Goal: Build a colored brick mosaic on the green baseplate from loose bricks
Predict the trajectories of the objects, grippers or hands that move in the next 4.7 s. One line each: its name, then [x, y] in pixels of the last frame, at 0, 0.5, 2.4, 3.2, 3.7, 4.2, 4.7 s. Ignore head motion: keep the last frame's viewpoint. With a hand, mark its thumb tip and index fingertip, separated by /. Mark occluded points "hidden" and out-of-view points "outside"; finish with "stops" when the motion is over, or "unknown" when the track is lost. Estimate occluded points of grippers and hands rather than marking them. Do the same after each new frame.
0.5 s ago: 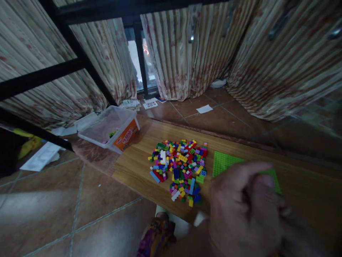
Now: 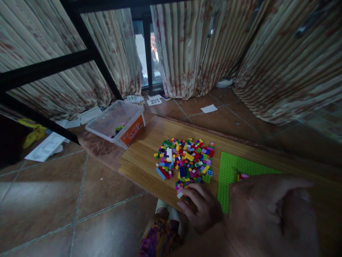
small pale pink brick: [180, 194] [184, 192] hidden [245, 181] stops
left hand: [329, 204]/[334, 191] [286, 184]/[307, 182] [249, 162]/[255, 161] [246, 184]/[240, 166] [248, 185]/[242, 167] [247, 186]/[243, 169] [243, 190]/[241, 169]
right hand: [186, 199]/[179, 193] [183, 191]/[181, 187] [241, 180]/[234, 173] [254, 177]/[252, 172] [251, 175]/[249, 173] [250, 173]/[249, 171] [247, 174]/[244, 174]

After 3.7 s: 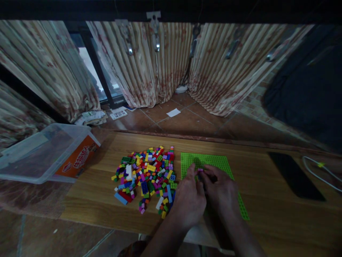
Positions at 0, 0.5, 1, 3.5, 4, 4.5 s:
left hand: [200, 182]/[196, 165] [200, 183]/[197, 167] [199, 188]/[196, 167] [194, 175]/[202, 166] [194, 182]/[195, 173] [199, 186]/[200, 173]

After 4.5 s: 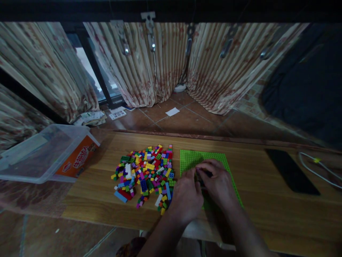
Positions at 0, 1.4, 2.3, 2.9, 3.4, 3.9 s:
left hand: [197, 183]/[197, 170] [197, 182]/[199, 171] [198, 187]/[198, 169] [184, 170]/[187, 161] [163, 171]/[168, 176] [170, 174]/[170, 171]
right hand: [199, 168]/[196, 169] [202, 163]/[200, 165] [200, 166]/[198, 168] [202, 166]/[200, 164] [209, 162]/[206, 162] [209, 164]/[205, 163]

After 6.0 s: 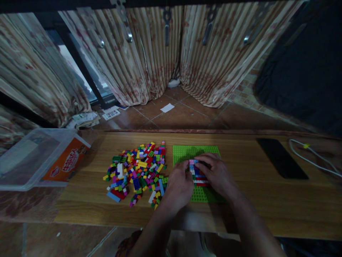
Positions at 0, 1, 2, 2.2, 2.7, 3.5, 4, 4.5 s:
small red brick: hidden hidden hidden hidden hidden [165, 163] [186, 177] [199, 176]
left hand: [188, 172]/[192, 163] [190, 173]/[192, 163] [183, 169]/[190, 166] [173, 165]/[177, 161] [143, 170]/[150, 162] [165, 164]/[169, 163] [187, 179]/[190, 171] [202, 179]/[200, 167]
right hand: [196, 162]/[193, 161] [195, 163]/[192, 162] [203, 158]/[200, 156] [203, 158]/[200, 157] [202, 159]/[199, 157] [199, 160]/[194, 158] [188, 181]/[180, 177] [196, 180]/[197, 180]

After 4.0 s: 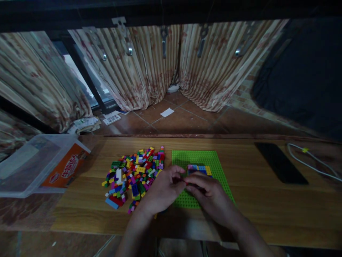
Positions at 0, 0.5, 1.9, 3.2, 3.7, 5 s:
small red brick: [184, 183] [197, 182] [199, 172] [202, 169] stops
left hand: [186, 185]/[188, 177] [200, 185]/[198, 173] [191, 179]/[195, 171] [163, 165]/[168, 164] [138, 176]/[144, 172] [148, 182]/[159, 181]
right hand: [187, 187]/[179, 183] [194, 186]/[195, 186] [200, 165]/[197, 167] [205, 165]/[204, 164] [208, 165]/[207, 165] [208, 166]/[205, 166]

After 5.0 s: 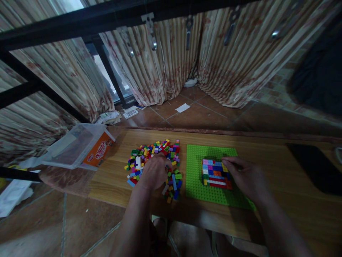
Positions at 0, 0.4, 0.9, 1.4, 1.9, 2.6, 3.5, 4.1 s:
left hand: [164, 170]/[173, 171] [167, 171]/[175, 172] [169, 169]/[175, 171] [173, 169]/[177, 173] [170, 166]/[176, 167] [170, 168]/[174, 168] [168, 170]/[172, 168] [210, 166]/[212, 166]
right hand: [225, 161]/[221, 161] [225, 161]/[221, 162] [225, 161]/[221, 162] [225, 161]/[220, 162] [224, 161]/[221, 161] [225, 161]/[220, 162] [224, 162]/[220, 162] [219, 165]/[214, 163]

